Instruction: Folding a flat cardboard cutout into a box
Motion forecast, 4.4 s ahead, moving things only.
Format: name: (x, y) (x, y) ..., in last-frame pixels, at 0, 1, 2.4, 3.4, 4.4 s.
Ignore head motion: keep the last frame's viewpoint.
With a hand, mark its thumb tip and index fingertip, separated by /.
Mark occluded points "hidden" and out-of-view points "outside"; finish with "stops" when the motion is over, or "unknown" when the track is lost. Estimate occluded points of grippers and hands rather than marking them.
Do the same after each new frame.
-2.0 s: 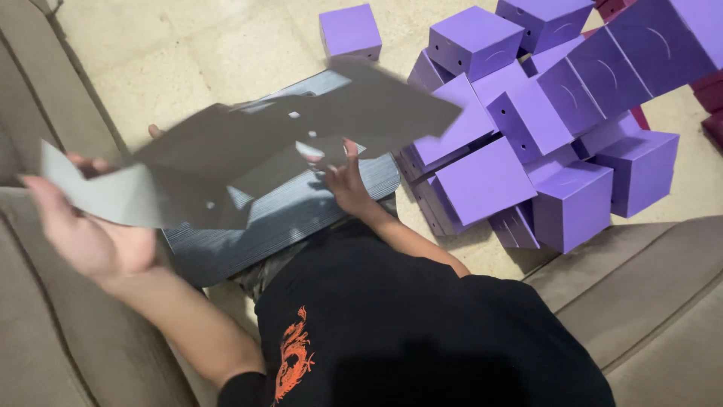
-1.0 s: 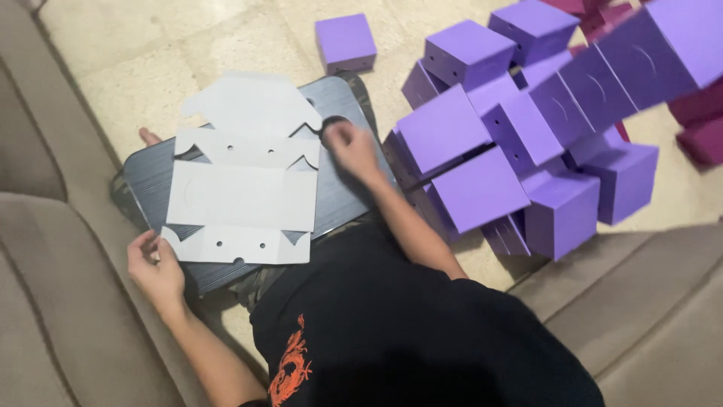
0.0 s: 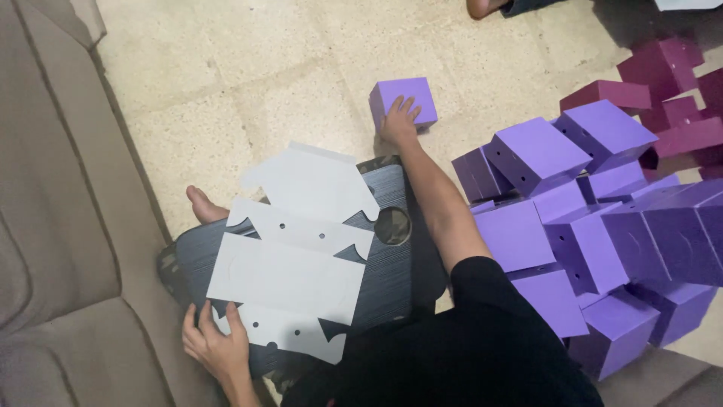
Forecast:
purple and white cardboard cutout: (294, 254) (293, 246) (296, 252) (304, 256) (276, 255)
folded purple box: (403, 105) outside outside outside outside
left hand: (232, 306)/(210, 305) (239, 301)/(215, 296) (241, 308)/(217, 303) (296, 346)/(255, 311) (322, 309)/(295, 316)
right hand: (382, 117)/(401, 97) outside outside outside (386, 275)/(372, 251)

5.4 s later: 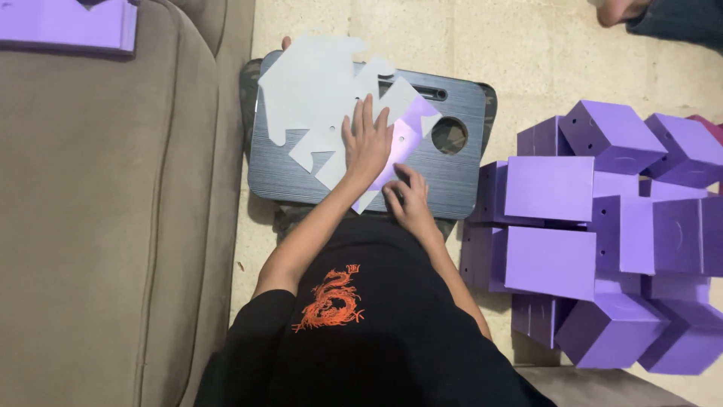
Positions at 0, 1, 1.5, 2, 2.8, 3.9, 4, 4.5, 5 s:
purple and white cardboard cutout: (341, 119) (333, 139) (331, 141) (330, 142) (333, 140) (343, 139) (349, 140) (380, 134) (369, 132)
left hand: (390, 127)/(385, 110) (413, 149)/(410, 133) (407, 145)/(406, 130) (408, 143)/(407, 129) (402, 147)/(402, 125) (417, 171)/(416, 157) (424, 163)/(422, 157) (377, 144)/(388, 124) (390, 154)/(395, 133)
right hand: (383, 190)/(385, 187) (398, 184)/(400, 184) (399, 178)/(401, 179) (398, 178)/(399, 177) (405, 140)/(408, 142) (441, 131)/(441, 130) (443, 134)/(442, 134) (415, 132)/(415, 132) (403, 130)/(404, 128)

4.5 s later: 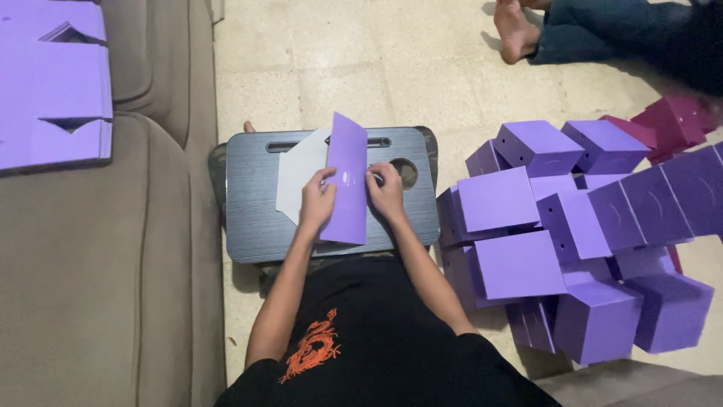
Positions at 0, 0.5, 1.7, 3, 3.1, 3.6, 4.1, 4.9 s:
purple and white cardboard cutout: (336, 181) (326, 182) (328, 182) (308, 178) (307, 178) (342, 181) (342, 178) (358, 174)
left hand: (334, 190)/(339, 171) (349, 196)/(349, 176) (349, 192)/(348, 174) (329, 186)/(300, 166) (326, 187)/(299, 170) (333, 177)/(348, 168) (307, 184)/(288, 173) (356, 224)/(357, 209)
right hand: (367, 172)/(368, 172) (357, 173)/(357, 171) (363, 162)/(365, 167) (360, 217)/(358, 210) (356, 217)/(353, 208) (409, 201)/(390, 189) (393, 201)/(406, 182) (374, 199)/(376, 182)

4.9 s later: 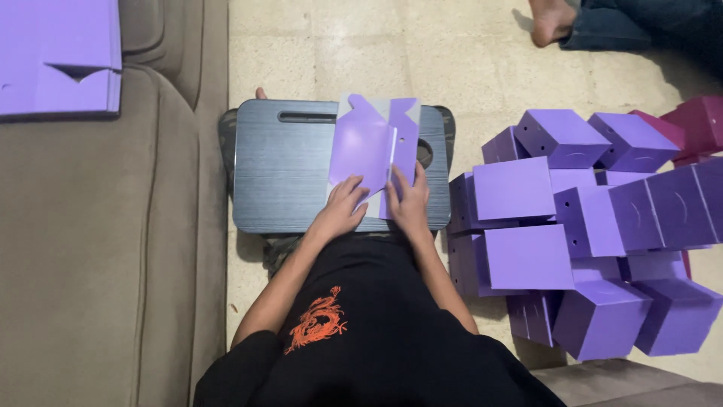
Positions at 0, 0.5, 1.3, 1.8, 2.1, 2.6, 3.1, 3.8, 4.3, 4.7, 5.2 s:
purple and white cardboard cutout: (373, 156) (362, 164) (362, 164) (358, 166) (357, 167) (355, 164) (355, 162) (367, 167) (343, 165) (348, 160) (362, 158)
left hand: (366, 207)/(368, 192) (343, 192)/(338, 192) (326, 133)/(322, 138) (329, 170)/(318, 159) (337, 200)/(330, 174) (356, 218)/(336, 178) (357, 221)/(336, 173) (352, 207)/(326, 167) (307, 158)/(321, 162) (306, 168)/(317, 165) (327, 163)/(326, 165)
right hand: (387, 183)/(391, 166) (378, 190)/(374, 173) (379, 189)/(374, 173) (378, 191)/(373, 174) (377, 191)/(372, 175) (375, 188)/(381, 169) (378, 172)/(378, 158) (365, 200)/(353, 177) (323, 258)/(316, 253) (339, 185)/(353, 174) (340, 185)/(347, 186)

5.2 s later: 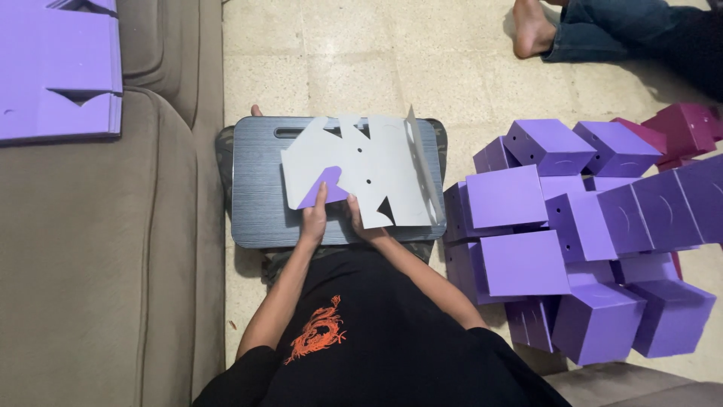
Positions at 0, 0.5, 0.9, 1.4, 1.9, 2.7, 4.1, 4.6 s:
purple and white cardboard cutout: (359, 171) (369, 170) (368, 171) (370, 168) (374, 167) (362, 172) (349, 170) (335, 168)
left hand: (325, 176)/(325, 178) (346, 194)/(354, 209) (346, 193)/(351, 210) (338, 188)/(349, 208) (327, 185)/(346, 204) (342, 191)/(345, 186) (342, 192)/(348, 211) (322, 184)/(337, 199)
right hand: (339, 197)/(345, 198) (357, 191)/(348, 211) (351, 190)/(346, 211) (353, 189)/(347, 207) (358, 187)/(351, 204) (344, 197)/(344, 215) (360, 189)/(354, 210) (352, 197)/(352, 214)

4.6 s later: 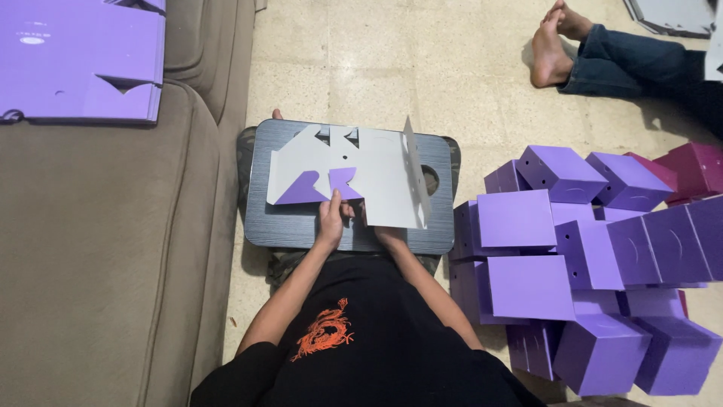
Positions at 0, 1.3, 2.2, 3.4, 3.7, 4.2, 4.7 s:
purple and white cardboard cutout: (348, 174) (359, 167) (355, 167) (340, 164) (334, 165) stops
left hand: (335, 188)/(348, 204) (363, 201)/(366, 212) (355, 191)/(359, 209) (358, 189)/(368, 211) (360, 188)/(374, 210) (360, 190)/(369, 209) (364, 194)/(369, 210)
right hand: (363, 203)/(361, 220) (369, 195)/(368, 218) (378, 194)/(372, 210) (381, 190)/(372, 206) (378, 191)/(368, 204) (378, 190)/(370, 205) (388, 187)/(385, 203)

